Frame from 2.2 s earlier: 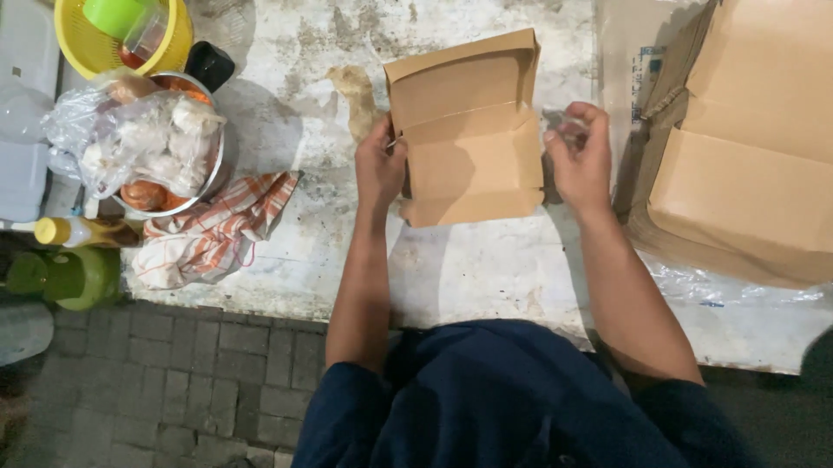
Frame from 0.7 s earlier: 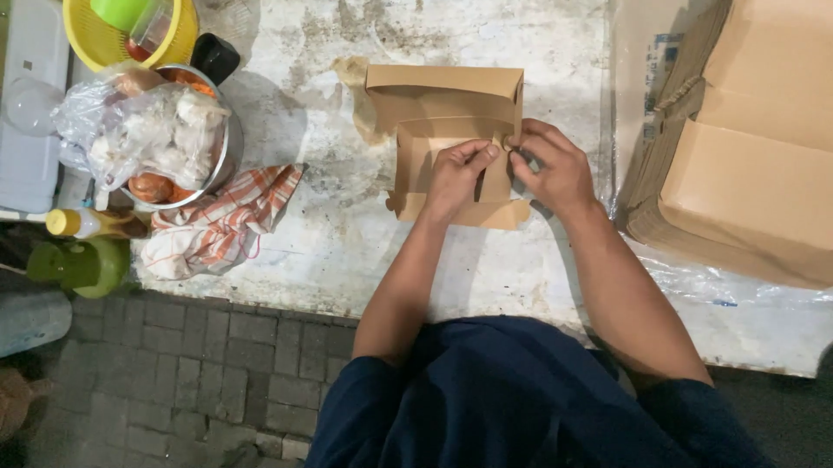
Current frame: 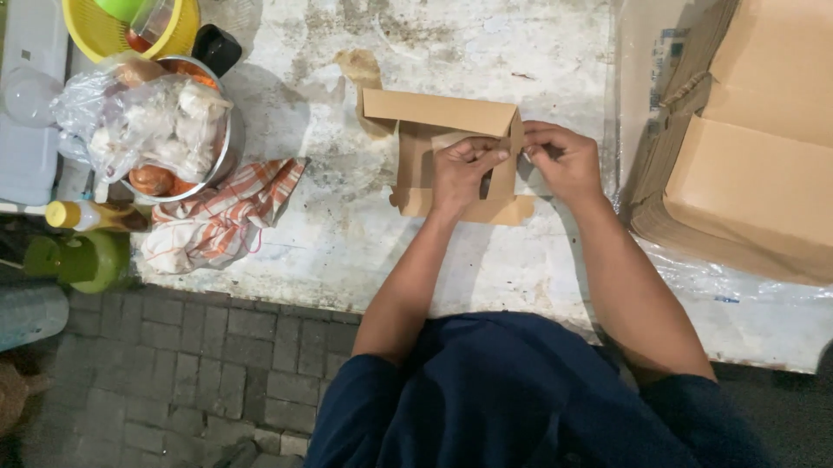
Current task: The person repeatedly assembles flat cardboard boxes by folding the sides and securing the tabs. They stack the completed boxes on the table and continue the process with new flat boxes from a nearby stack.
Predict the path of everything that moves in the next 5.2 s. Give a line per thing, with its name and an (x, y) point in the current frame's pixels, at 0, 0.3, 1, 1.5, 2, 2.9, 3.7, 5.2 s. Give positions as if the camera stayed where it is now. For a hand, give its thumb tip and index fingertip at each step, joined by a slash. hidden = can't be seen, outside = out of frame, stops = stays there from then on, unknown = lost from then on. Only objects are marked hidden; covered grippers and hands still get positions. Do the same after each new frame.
brown cardboard clamshell box: (449, 146) (449, 142) (451, 144) (436, 122) (435, 125) (455, 113) (453, 114) (470, 142)
left hand: (510, 152)/(500, 144) (518, 151)/(509, 139) (503, 150)/(515, 138) (496, 132)/(494, 125) (482, 142)/(474, 142) (495, 147)/(498, 157) (506, 140)/(483, 124) (505, 142)/(515, 113)
right hand: (526, 144)/(520, 141) (523, 139)/(526, 134) (520, 148)/(515, 116) (537, 146)/(526, 123) (505, 176)/(506, 153) (512, 148)/(529, 149) (526, 138)/(528, 133) (535, 129)/(530, 113)

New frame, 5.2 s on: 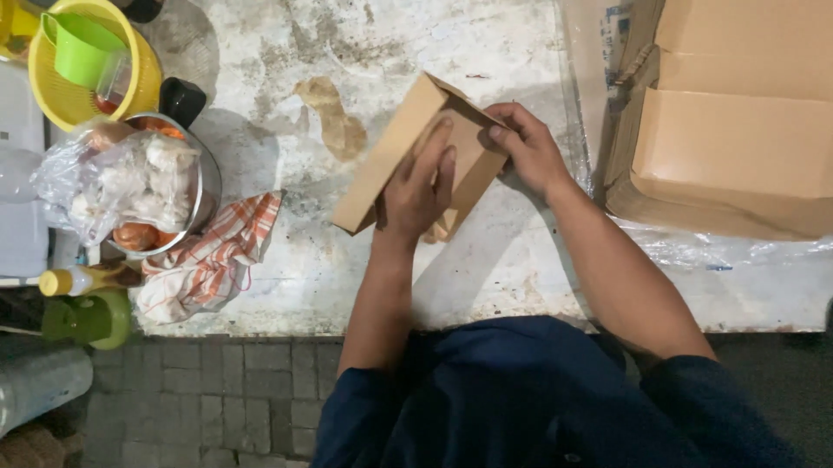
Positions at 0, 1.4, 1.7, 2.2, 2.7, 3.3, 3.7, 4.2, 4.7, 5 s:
brown cardboard clamshell box: (427, 153) (425, 148) (429, 176) (459, 160) (439, 96) (454, 79) (542, 73) (517, 101) (509, 105) (500, 100)
left hand: (457, 150)/(459, 121) (416, 155)/(367, 126) (392, 228)/(364, 152) (428, 174)/(431, 159) (394, 186)/(393, 183) (457, 177)/(433, 153) (497, 206)/(506, 185) (473, 182)/(481, 171) (468, 175)/(454, 156) (475, 171)/(469, 167)
right hand: (492, 129)/(486, 114) (497, 134)/(481, 126) (500, 136)/(482, 121) (515, 110)/(516, 113) (539, 95)/(523, 100) (484, 131)/(529, 79) (509, 142)/(509, 142) (507, 146)/(505, 147) (494, 153)/(495, 148) (484, 149)/(483, 146)

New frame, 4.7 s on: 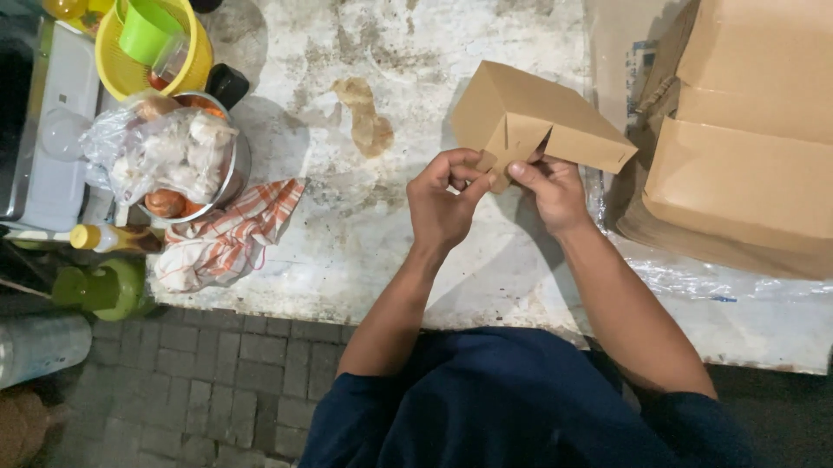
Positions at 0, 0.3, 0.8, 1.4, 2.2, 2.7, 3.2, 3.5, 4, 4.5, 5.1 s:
brown cardboard clamshell box: (534, 120) (526, 114) (491, 103) (439, 109) (466, 111) (462, 117) (464, 124) (463, 123) (469, 126) (436, 89) outside
left hand: (488, 178)/(478, 159) (496, 176)/(490, 170) (513, 207)/(448, 117) (440, 173)/(380, 126) (457, 182)/(463, 129) (453, 189)/(439, 137) (461, 193)/(443, 142) (470, 192)/(450, 145) (495, 202)/(452, 158) (401, 122)/(424, 95) (471, 47)/(492, 9)
right hand: (515, 165)/(516, 161) (506, 160)/(505, 157) (495, 190)/(490, 182) (475, 189)/(483, 141) (496, 165)/(520, 131) (471, 185)/(483, 137) (474, 183)/(473, 171) (487, 181)/(495, 153) (502, 176)/(505, 145) (515, 383)/(488, 359) (595, 353)/(585, 373)

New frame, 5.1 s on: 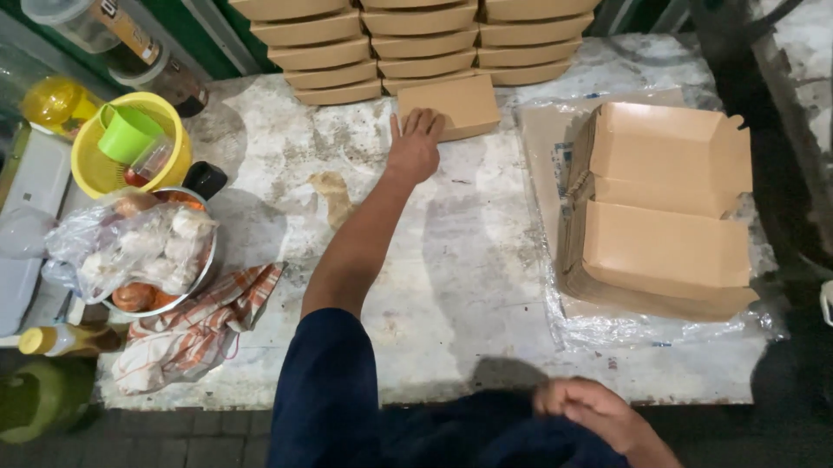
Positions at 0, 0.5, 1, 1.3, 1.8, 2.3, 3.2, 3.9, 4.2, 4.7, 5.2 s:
brown cardboard clamshell box: (669, 208) (669, 208) (675, 214) (670, 214) (675, 168) (412, 231) stops
left hand: (426, 145)/(441, 118) (583, 248)/(589, 229) (598, 276)/(584, 264) (601, 259)/(597, 267) (543, 165)/(535, 172) (381, 308)/(382, 311) (455, 284)/(458, 294) (454, 281)/(458, 282) stops
right hand: (566, 403)/(560, 424) (555, 458)/(540, 452) outside outside/(495, 464) (574, 459)/(567, 463) (471, 264)/(489, 239) (469, 279)/(477, 274) (468, 282)/(474, 278) (468, 283)/(472, 277) (467, 280)/(473, 275) (465, 286)/(469, 281)

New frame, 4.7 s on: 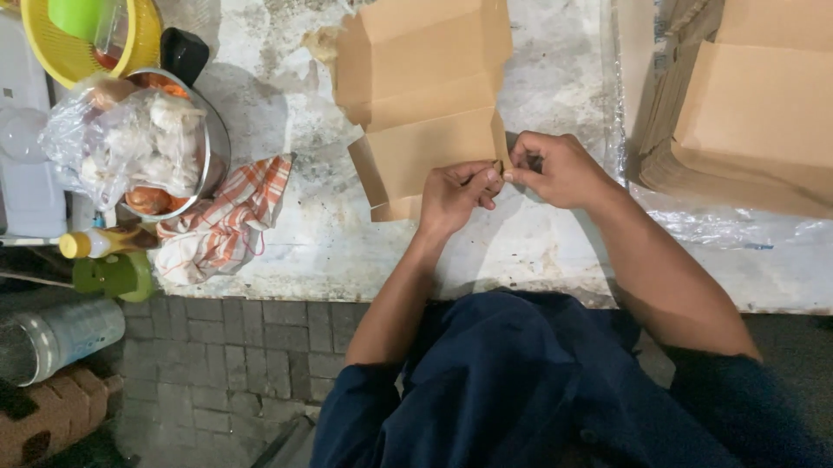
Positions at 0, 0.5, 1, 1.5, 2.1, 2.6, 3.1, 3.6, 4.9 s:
brown cardboard clamshell box: (426, 110) (427, 110) (427, 112) (428, 109) (431, 104) (462, 98) (459, 95) (462, 73) (510, 71)
left hand: (494, 172)/(497, 169) (496, 168)/(498, 167) (490, 179)/(491, 171) (496, 177)/(500, 170) (495, 168)/(501, 172) (417, 169)/(381, 148) (434, 192)/(432, 193) (460, 187)/(444, 171) (477, 174)/(456, 146)
right hand: (508, 171)/(517, 165) (506, 178)/(512, 171) (496, 188)/(501, 179) (500, 186)/(507, 170) (495, 190)/(511, 164) (563, 129)/(571, 105) (465, 213)/(482, 214) (485, 173)/(491, 173) (485, 187)/(471, 170)

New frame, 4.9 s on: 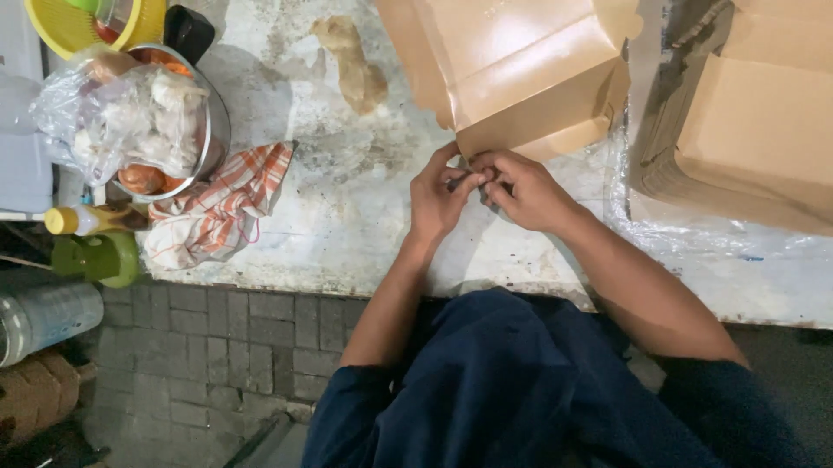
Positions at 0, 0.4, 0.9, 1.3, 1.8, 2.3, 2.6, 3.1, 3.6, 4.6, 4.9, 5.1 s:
brown cardboard clamshell box: (521, 72) (492, 69) (453, 96) (431, 97) (486, 106) (489, 103) (503, 94) (543, 85) (569, 90) (584, 85) (585, 82) (602, 79)
left hand: (481, 171)/(461, 143) (450, 165)/(435, 140) (446, 143)/(427, 114) (480, 143)/(484, 134) (444, 177)/(452, 164) (461, 163)/(441, 159) (466, 149)/(444, 148) (486, 146)/(492, 153) (490, 153)/(499, 154) (529, 212)/(536, 184) (529, 189)/(526, 189) (522, 177)/(511, 182)
right hand: (488, 184)/(475, 167) (564, 110)/(607, 77) (537, 124)/(556, 89) (543, 127)/(546, 84) (510, 161)/(511, 163) (506, 157)/(502, 155) (508, 155)/(503, 153) (519, 148)/(508, 149) (532, 146)/(517, 149) (549, 130)/(551, 114) (547, 133)/(556, 118) (545, 136)/(557, 126)

